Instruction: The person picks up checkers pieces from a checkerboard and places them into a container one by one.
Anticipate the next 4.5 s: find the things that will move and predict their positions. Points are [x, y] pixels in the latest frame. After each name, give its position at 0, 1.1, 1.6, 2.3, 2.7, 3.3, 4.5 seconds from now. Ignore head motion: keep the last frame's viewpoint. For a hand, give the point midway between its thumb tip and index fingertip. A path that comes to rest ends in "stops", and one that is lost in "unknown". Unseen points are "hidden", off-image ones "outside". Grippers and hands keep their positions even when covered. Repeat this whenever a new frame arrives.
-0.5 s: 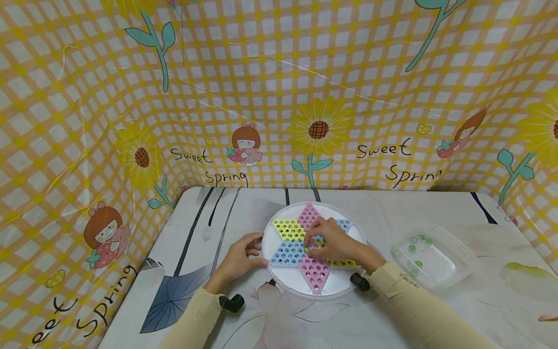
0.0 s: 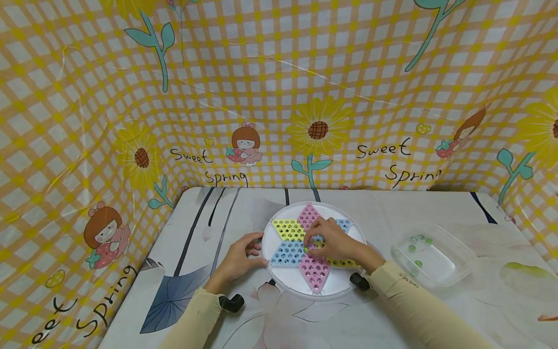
green glass marble: [306, 249] [308, 234] [313, 228] [329, 222] [345, 220] [375, 220] [441, 235]
right hand: [321, 250] [324, 236] [329, 230] [345, 224] [361, 222] [390, 223] [453, 237]

